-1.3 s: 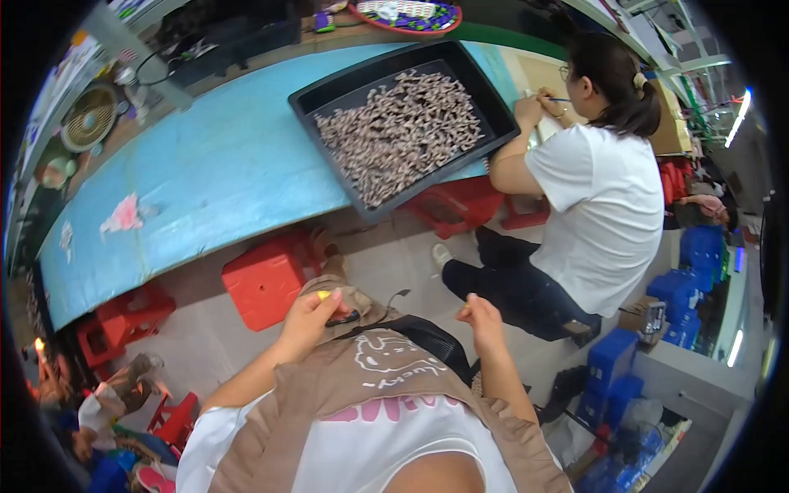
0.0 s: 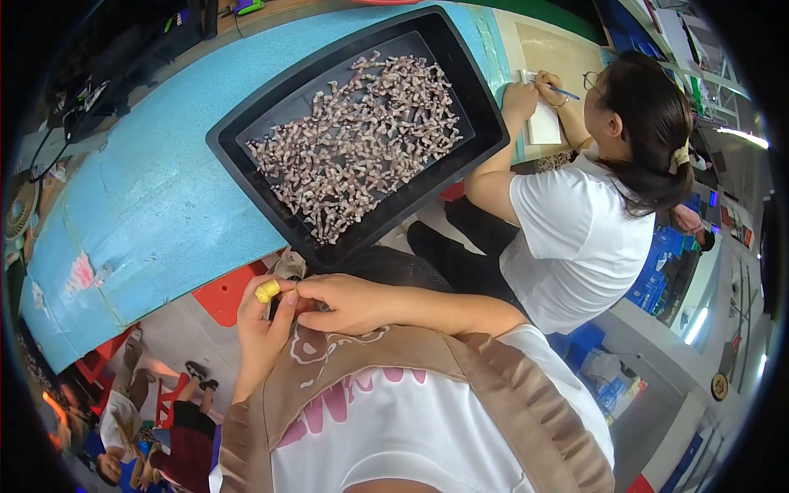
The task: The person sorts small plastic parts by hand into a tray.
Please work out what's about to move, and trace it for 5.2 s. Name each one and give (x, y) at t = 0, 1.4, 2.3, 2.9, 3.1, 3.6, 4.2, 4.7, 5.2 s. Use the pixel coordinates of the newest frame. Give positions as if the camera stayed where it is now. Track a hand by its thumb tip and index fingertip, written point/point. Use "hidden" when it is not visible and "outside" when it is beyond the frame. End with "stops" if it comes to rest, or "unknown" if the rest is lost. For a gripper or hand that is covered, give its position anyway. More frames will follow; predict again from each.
yellow tape strip: hidden (324, 279) (290, 262) (313, 258) (323, 314) (323, 284) (307, 297) (246, 295) (308, 302)
yellow tape strip: (268, 291) (244, 281) (265, 282) (261, 287) (228, 279) (213, 279) (181, 290) (137, 359) (254, 328)
left hand: (293, 294)/(288, 286) (306, 316)/(288, 260) (277, 278)/(291, 278) (285, 289)/(292, 290) (246, 277)/(251, 279) (236, 278)/(237, 281) (200, 288)/(203, 288) (173, 377)/(175, 367) (279, 344)/(288, 335)
right hand: (304, 323)/(300, 311) (346, 339)/(276, 273) (331, 275)/(275, 260) (333, 295)/(300, 272) (355, 354)/(317, 348) (380, 336)/(342, 335) (418, 341)/(382, 333) (339, 278)/(321, 261) (358, 261)/(348, 258)

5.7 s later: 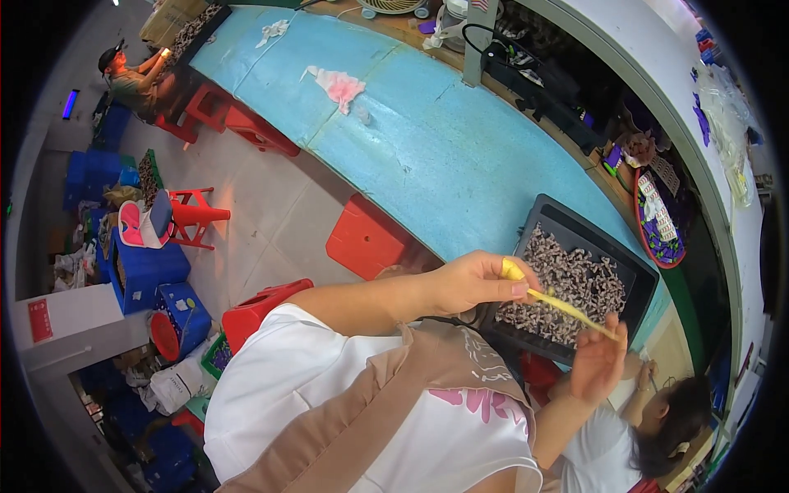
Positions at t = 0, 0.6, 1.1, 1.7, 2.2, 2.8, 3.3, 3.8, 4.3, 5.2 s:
yellow tape strip: (572, 311) (518, 316) (483, 334) (470, 328) (465, 304) (460, 277) (471, 303) (511, 334) (531, 424) (513, 408)
yellow tape strip: (512, 270) (520, 274) (481, 318) (451, 308) (451, 239) (452, 256) (452, 270) (489, 296) (570, 380) (523, 388)
left hand: (525, 291)/(535, 291) (531, 286)/(529, 295) (487, 342)/(491, 340) (459, 317)/(467, 321) (453, 248)/(463, 255) (435, 261)/(444, 270) (441, 279)/(443, 288) (470, 310)/(483, 316) (508, 410)/(574, 398) (469, 383)/(525, 410)
right hand: (621, 354)/(621, 315) (527, 328)/(537, 305) (496, 348)/(521, 331) (475, 343)/(480, 334) (527, 274)/(517, 263) (454, 256)/(458, 248) (466, 283)/(465, 279) (510, 316)/(509, 317) (532, 407)/(540, 389) (501, 381)/(531, 375)

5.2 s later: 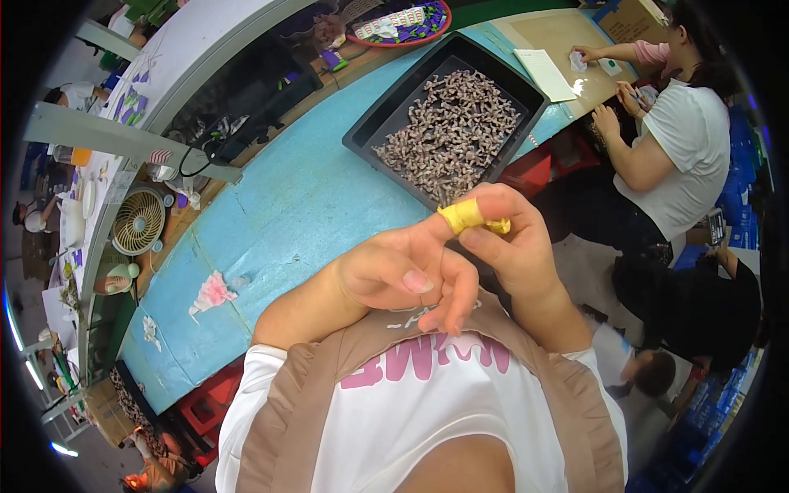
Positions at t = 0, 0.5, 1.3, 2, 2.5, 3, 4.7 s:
yellow tape strip: (499, 226) (500, 242) (531, 231) (488, 228) (453, 227) (485, 234) (475, 227)
yellow tape strip: (461, 217) (436, 247) (451, 214) (453, 220) (413, 233) (424, 210) (432, 221)
left hand: (420, 279)/(504, 213) (404, 185)/(397, 270) (470, 275)/(486, 204) (453, 252)/(480, 199) (435, 293)/(454, 218) (423, 273)/(456, 178) (407, 219)/(468, 213)
right hand: (463, 235)/(466, 201) (469, 255)/(467, 239) (499, 239)/(500, 208) (460, 235)/(454, 217) (421, 248)/(413, 223) (453, 242)/(460, 235) (434, 233)/(448, 217)

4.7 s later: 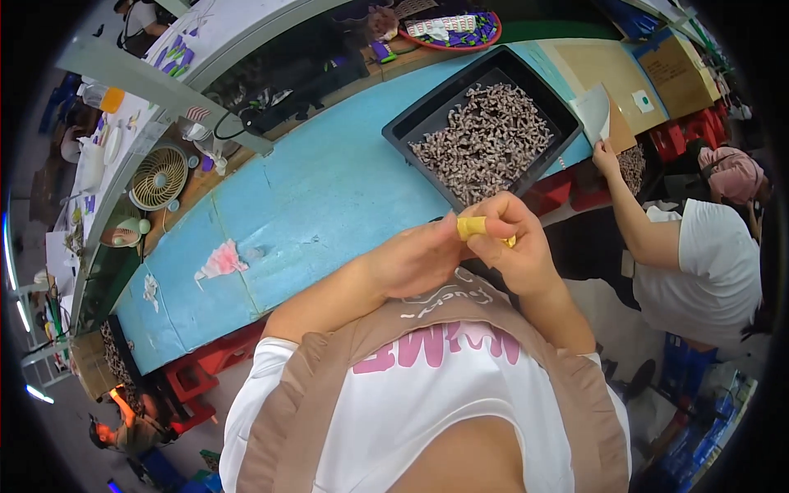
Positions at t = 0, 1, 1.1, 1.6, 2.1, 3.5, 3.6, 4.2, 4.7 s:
yellow tape strip: (509, 240) (545, 247) (536, 250) (571, 256) (583, 277) hidden hidden hidden hidden
yellow tape strip: (471, 228) (490, 222) (476, 214) (484, 241) (519, 252) (494, 261) (501, 264) hidden hidden
left hand: (451, 222)/(504, 226) (470, 307)/(532, 213) (463, 277)/(511, 207) (445, 276)/(476, 241) (447, 288)/(467, 282) (469, 269)/(477, 267) (475, 268)/(480, 271) (506, 245)/(523, 243) (474, 254)/(504, 248)
right hand: (470, 240)/(485, 227) (507, 244)/(504, 216) (506, 244)/(504, 233) (545, 243)/(544, 246) (589, 250)/(584, 253) (538, 207)/(523, 223) (552, 211)/(535, 225) (521, 268)/(516, 255) (495, 275)/(493, 264)

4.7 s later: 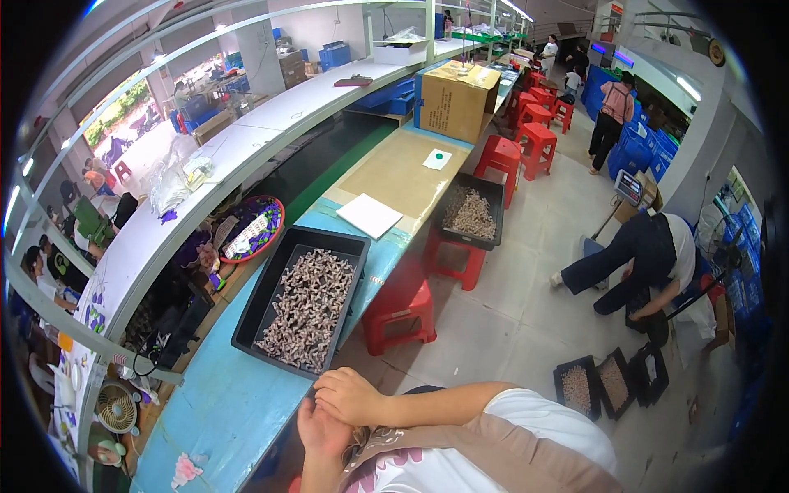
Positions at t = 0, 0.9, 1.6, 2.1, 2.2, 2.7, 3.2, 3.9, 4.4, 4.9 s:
yellow tape strip: hidden hidden hidden (333, 410) (341, 409) (366, 420) (448, 396) (419, 410) (357, 426) (294, 486)
left hand: (305, 397)/(325, 381) (289, 400)/(309, 387) (307, 394)/(333, 371) (304, 379)/(326, 366) (317, 378)/(337, 366) (344, 377)/(345, 371) (358, 347)/(360, 317) (347, 364)/(340, 334) (292, 403)/(277, 385) (228, 446)/(223, 419)
right hand: (323, 404)/(319, 397) (316, 423)/(306, 376) (324, 454)/(299, 418) (342, 419)/(333, 404) (350, 416)/(343, 404) (364, 409)/(343, 378) (453, 383)/(381, 328) (429, 393)/(343, 341) (367, 419)/(279, 383) (290, 474)/(236, 430)

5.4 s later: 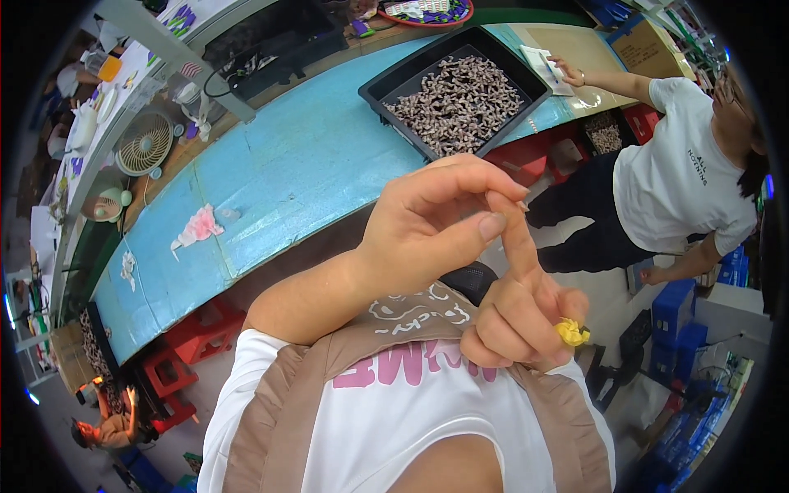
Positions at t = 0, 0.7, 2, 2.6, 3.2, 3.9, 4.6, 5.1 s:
yellow tape strip: (572, 333) (586, 309) (478, 282) (526, 264) (575, 321) (534, 261) (553, 281) (529, 287)
left hand: (496, 225)/(520, 190) (514, 192)/(542, 174) (408, 222)/(413, 199) (485, 161)/(488, 163) (523, 225)/(542, 200) (432, 194)/(444, 159) (453, 214)/(464, 179) (440, 209)/(450, 183)
right hand: (577, 324)/(493, 183) (601, 293)/(514, 178) (484, 259)/(408, 209) (543, 248)/(525, 236) (590, 306)/(529, 209) (534, 245)/(427, 169) (561, 261)/(442, 192) (530, 272)/(433, 187)

